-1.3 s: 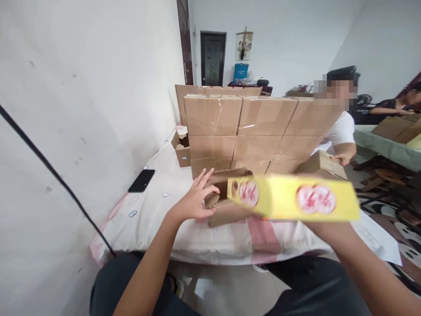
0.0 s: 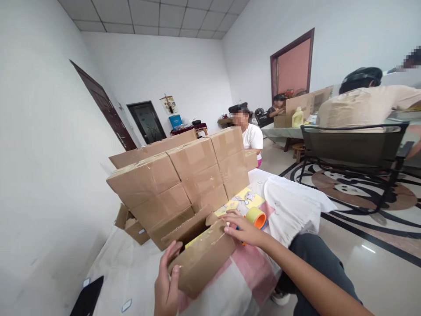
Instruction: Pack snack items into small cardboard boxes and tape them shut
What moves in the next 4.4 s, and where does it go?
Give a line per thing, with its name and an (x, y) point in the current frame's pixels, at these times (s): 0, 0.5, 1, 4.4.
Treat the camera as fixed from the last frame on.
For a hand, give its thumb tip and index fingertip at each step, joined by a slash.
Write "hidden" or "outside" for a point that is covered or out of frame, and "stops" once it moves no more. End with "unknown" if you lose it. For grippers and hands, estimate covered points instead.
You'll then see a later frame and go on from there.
orange and blue tape dispenser: (255, 220) (255, 220) (250, 226) (266, 219)
left hand: (175, 263)/(170, 244) (177, 257)/(174, 243) (195, 259)/(189, 249) (268, 308)/outside
right hand: (224, 229)/(219, 225) (226, 230)/(223, 217) (253, 225)/(253, 227) (267, 203)/(266, 214)

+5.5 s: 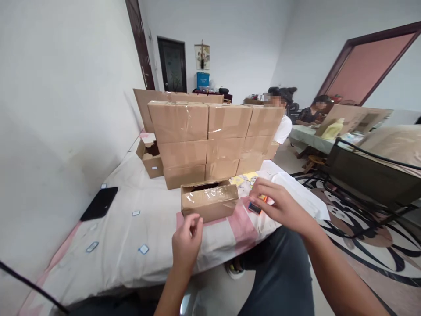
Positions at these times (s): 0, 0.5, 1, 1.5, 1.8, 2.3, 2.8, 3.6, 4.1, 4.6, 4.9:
small cardboard box: (209, 200) (204, 201) (203, 201) (205, 198) (205, 199) (209, 198) (210, 201) (205, 206) (198, 207) stops
left hand: (200, 219)/(199, 218) (184, 198)/(182, 184) (183, 199)/(190, 195) (190, 205)/(189, 195) (196, 205)/(190, 195) (198, 208)/(191, 200) (190, 212)/(188, 205) (190, 209)/(192, 209) (182, 215)/(184, 208) (182, 214)/(182, 212) (183, 214)/(182, 211)
right hand: (251, 198)/(250, 203) (208, 195)/(212, 194) (197, 196)/(197, 190) (194, 201)/(194, 197) (191, 192)/(194, 194) (188, 191)/(196, 187) (188, 194)/(194, 191) (213, 173)/(218, 166) (269, 179)/(266, 178) (258, 177)/(256, 178) (255, 181)/(255, 179)

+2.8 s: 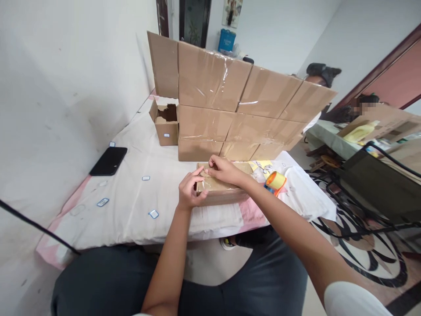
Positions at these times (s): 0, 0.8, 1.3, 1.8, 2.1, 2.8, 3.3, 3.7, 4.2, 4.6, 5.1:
small cardboard box: (225, 182) (227, 187) (220, 184) (217, 183) (217, 183) (221, 183) (224, 183) (226, 182) (228, 184) (233, 185) (294, 186)
small blue-edged label sticker: hidden hidden hidden hidden hidden hidden hidden hidden hidden (277, 167) (285, 159)
left hand: (208, 189)/(204, 181) (208, 186)/(209, 187) (199, 191)/(200, 184) (199, 190)/(197, 187) (199, 190)/(197, 186) (202, 188)/(200, 187) (204, 188)/(202, 186) (205, 187)/(203, 186) (204, 188)/(203, 186) (207, 186)/(205, 183) (285, 162)/(282, 156)
right hand: (206, 170)/(214, 168) (233, 154)/(240, 147) (285, 171)/(282, 169) (273, 167)/(270, 167) (269, 171)/(268, 168) (275, 166)/(274, 167) (275, 166)/(273, 166) (278, 166)/(273, 163) (275, 170)/(273, 170) (281, 167)/(279, 166) (289, 161)/(286, 161)

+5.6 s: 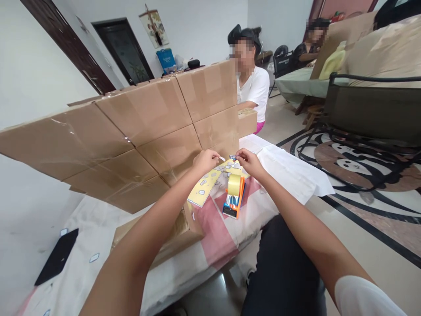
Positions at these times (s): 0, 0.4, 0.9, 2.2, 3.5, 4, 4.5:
small blue-edged label sticker: (234, 159) (235, 157) (237, 157) hidden (178, 214) (183, 208) (197, 215)
left hand: (219, 160)/(221, 159) (233, 160)/(234, 160) (233, 157)/(233, 161) unknown
right hand: (236, 158)/(237, 158) (237, 157)/(238, 157) (239, 155)/(242, 154) (248, 149)/(248, 153) (189, 212)/(185, 211) (195, 205)/(188, 205) (200, 211)/(198, 216)

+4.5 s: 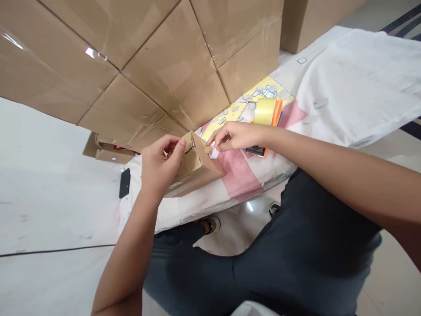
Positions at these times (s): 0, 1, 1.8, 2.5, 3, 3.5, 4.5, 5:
small cardboard box: (189, 165) (189, 165) (189, 165) (189, 165) (189, 165) (187, 168) (184, 168) (181, 174)
small blue-edged label sticker: (214, 153) hidden (213, 149) (209, 155) (199, 150) (218, 149) (210, 160) (210, 176)
left hand: (184, 143)/(186, 148) (186, 145)/(188, 151) (185, 145)/(188, 149) (193, 149)/(197, 149) (192, 149)/(198, 157) (169, 152)/(169, 157) (170, 153)/(170, 158) (158, 161)/(157, 152)
right hand: (218, 148)/(215, 154) (211, 126)/(216, 124) (220, 145)/(214, 150) (213, 150)/(209, 152) (199, 154)/(197, 150) (219, 147)/(218, 150) (209, 163)/(205, 149) (208, 176)/(206, 162)

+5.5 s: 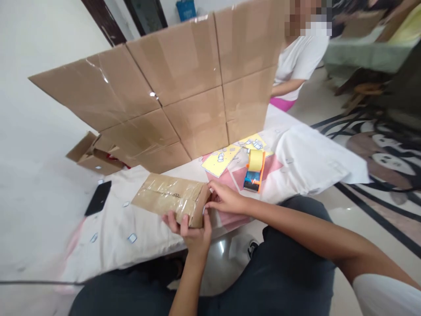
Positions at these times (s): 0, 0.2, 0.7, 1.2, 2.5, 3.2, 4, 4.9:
small cardboard box: (172, 198) (173, 197) (177, 189) (322, 122) (283, 111) stops
small blue-edged label sticker: (206, 211) (204, 210) (215, 207) hidden (297, 114) stops
small cardboard box: (93, 158) (93, 158) (93, 158) (93, 158) (93, 158) (67, 156) (159, 208) (136, 218)
red snack bag: hidden hidden hidden hidden (99, 161) (98, 164) (208, 187) (99, 161)
left hand: (203, 211)/(188, 211) (201, 213)/(187, 214) (212, 208)/(195, 215) (332, 151)/(339, 141) (100, 178)/(104, 175) (89, 168)/(79, 167) (132, 225)/(131, 212) (126, 241)/(110, 234)
right hand: (204, 208)/(207, 194) (203, 210)/(208, 195) (219, 210)/(218, 188) (339, 148)/(352, 136) (159, 177)/(163, 181) (101, 175)/(99, 170) (224, 197)/(224, 183) (120, 185)/(113, 140)

